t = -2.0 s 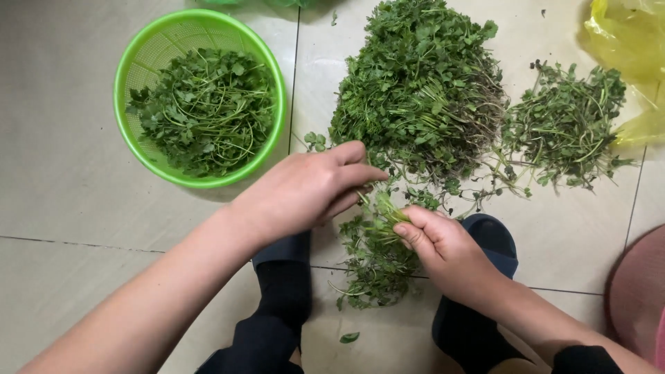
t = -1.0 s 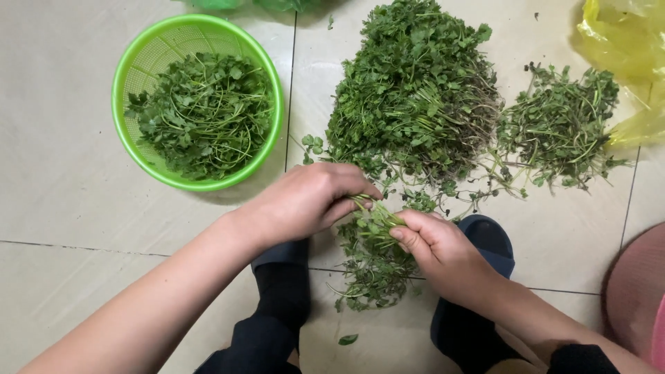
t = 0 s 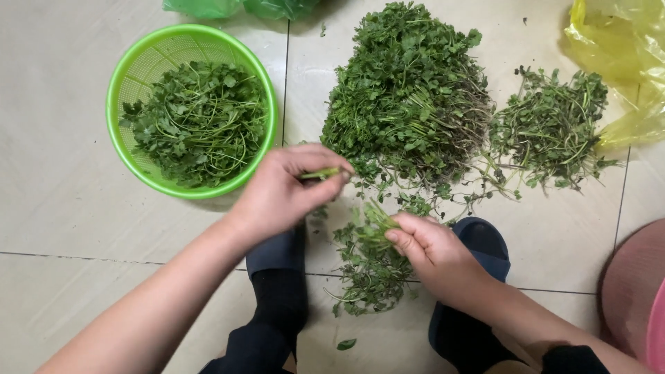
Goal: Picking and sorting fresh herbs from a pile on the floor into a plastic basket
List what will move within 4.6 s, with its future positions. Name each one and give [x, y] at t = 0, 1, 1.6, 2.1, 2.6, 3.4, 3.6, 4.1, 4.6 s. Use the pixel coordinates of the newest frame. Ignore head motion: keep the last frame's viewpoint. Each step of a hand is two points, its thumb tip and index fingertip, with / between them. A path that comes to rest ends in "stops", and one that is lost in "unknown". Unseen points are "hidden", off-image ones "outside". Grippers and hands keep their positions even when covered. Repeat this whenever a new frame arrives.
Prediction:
left hand: [341, 182]/[353, 178] [349, 197]/[351, 192] [371, 195]/[367, 190] [245, 102]/[256, 89] [240, 170]/[231, 90] [265, 173]/[261, 126] [314, 200]/[326, 170] [326, 202]/[337, 182] [340, 214]/[347, 197]
right hand: [395, 235]/[392, 249] [400, 202]/[407, 200] [405, 211]/[399, 200] [404, 252]/[398, 216] [404, 259]/[399, 223] [438, 193]/[437, 187] [449, 155]/[450, 149] [424, 178]/[430, 164] [443, 188]/[439, 182]

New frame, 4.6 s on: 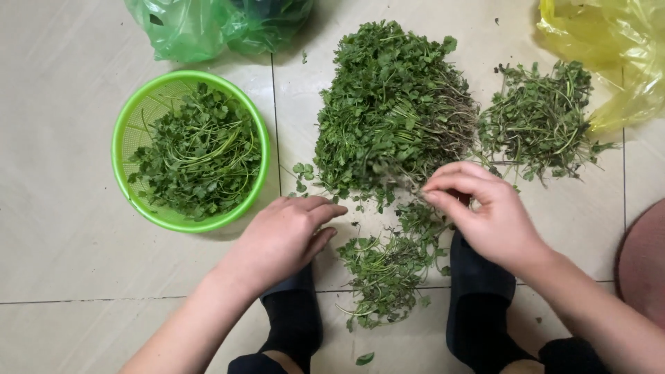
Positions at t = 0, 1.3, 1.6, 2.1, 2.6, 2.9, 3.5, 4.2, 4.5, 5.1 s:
thin herb sprig: [397, 179] [392, 234] [392, 225] [392, 220] [391, 206] [393, 200] [395, 245] hidden hidden hidden
left hand: [331, 231]/[338, 214] [380, 232]/[389, 240] [372, 243]/[378, 243] [364, 250]/[370, 239] [298, 179]/[303, 168] [345, 237]/[357, 228] [277, 167]/[283, 159] [276, 174]/[293, 176] [336, 215]/[338, 210] [332, 204]/[335, 191]
right hand: [429, 196]/[424, 191] [427, 191]/[420, 205] [422, 194]/[422, 213] [423, 196]/[423, 216] [436, 197]/[435, 205] [440, 188]/[435, 198] [389, 257]/[397, 271] [390, 214]/[396, 210] [406, 258]/[402, 255] [432, 241]/[435, 243]

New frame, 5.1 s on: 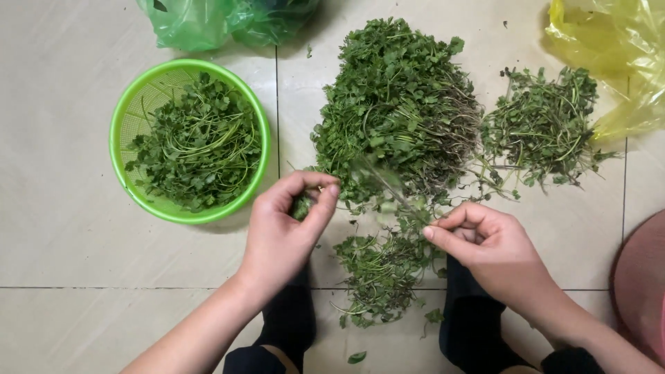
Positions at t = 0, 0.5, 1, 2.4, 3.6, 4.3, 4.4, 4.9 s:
long-stemmed herb sprig: [393, 192] [377, 195] [370, 212] [360, 196] [361, 204] [356, 269] hidden hidden
left hand: [335, 196]/[339, 184] [361, 208]/[370, 195] [359, 217]/[365, 206] [341, 189]/[350, 193] [306, 189]/[309, 184] [204, 127]/[218, 124] [190, 127]/[201, 125] [271, 191]/[270, 147]
right hand: [432, 237]/[436, 240] [420, 250]/[418, 251] [407, 258]/[406, 262] [413, 244]/[417, 253] [422, 239]/[422, 246] [406, 303]/[398, 306] [406, 309]/[392, 283] [406, 193]/[412, 191]

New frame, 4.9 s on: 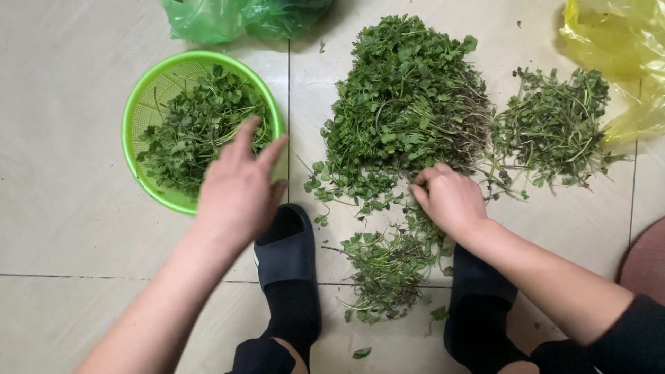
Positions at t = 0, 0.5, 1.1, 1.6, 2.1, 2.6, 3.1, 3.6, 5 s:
leafy herb sprig with purple stem: [414, 172] [415, 172] [395, 187] [382, 172] [399, 158] [383, 167] [393, 164] [387, 168] [375, 183]
left hand: [281, 182]/[282, 138] [338, 178]/[350, 162] [366, 195]/[376, 180] [374, 210]/[376, 205] [339, 173]/[354, 166] [379, 194]/[392, 177] [266, 130]/[268, 118] [384, 220]/[393, 193] [367, 186]/[362, 139]
right hand: [414, 190]/[421, 188] [483, 200]/[476, 191] [447, 214]/[437, 204] [414, 243]/[413, 235] [425, 221]/[426, 212] [414, 231]/[414, 225] [424, 227]/[417, 219] [417, 230]/[412, 224] [409, 250]/[404, 242]

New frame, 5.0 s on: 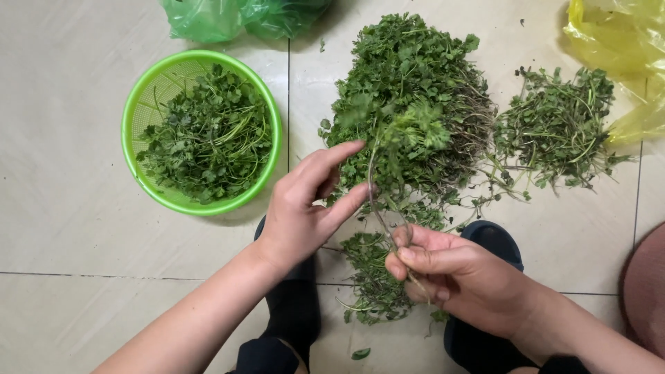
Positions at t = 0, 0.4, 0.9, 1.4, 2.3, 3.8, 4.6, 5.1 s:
leafy herb sprig with purple stem: [372, 187] [358, 196] [360, 193] [367, 200] [392, 222] hidden hidden hidden
left hand: [364, 191]/[358, 143] [359, 188]/[352, 135] [347, 186]/[350, 151] [352, 199]/[360, 186] [254, 128]/[266, 124] [368, 208]/[373, 208] [367, 218]/[375, 219] [374, 225]/[380, 221]
right hand: [407, 255]/[402, 246] [409, 252]/[395, 242] [407, 250]/[396, 239] [406, 250]/[397, 239] [393, 289]/[388, 283] [413, 225]/[409, 195] [428, 204]/[419, 198] [423, 214]/[416, 205]

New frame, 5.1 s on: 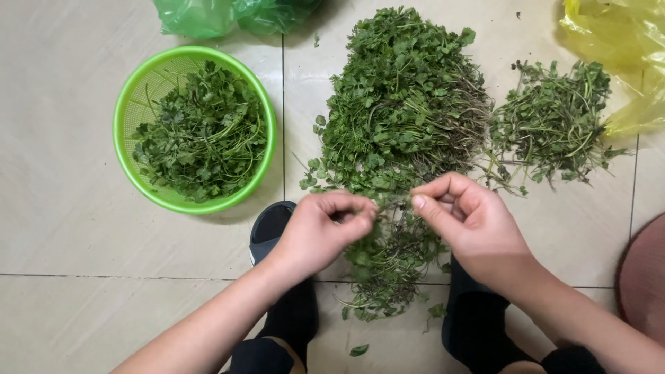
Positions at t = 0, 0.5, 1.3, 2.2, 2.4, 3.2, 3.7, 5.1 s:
leafy herb sprig: [374, 223] [341, 210] [328, 204] [326, 203] [320, 202] hidden hidden [277, 193]
herb sprig with pale root: hidden hidden hidden [355, 206] [353, 210] [381, 209] [388, 224] hidden
left hand: [370, 222]/[376, 218] [337, 189]/[343, 183] [318, 171]/[327, 171] [303, 163]/[313, 163] [297, 162]/[307, 162] [363, 224]/[371, 211] [365, 228]/[372, 219] [271, 153]/[290, 153]
right hand: [420, 210]/[412, 201] [400, 280]/[393, 274] [383, 207]/[374, 189] [367, 231]/[359, 231] [369, 234]/[356, 233] [397, 224]/[393, 220] [399, 219]/[392, 219] [439, 192]/[432, 185]

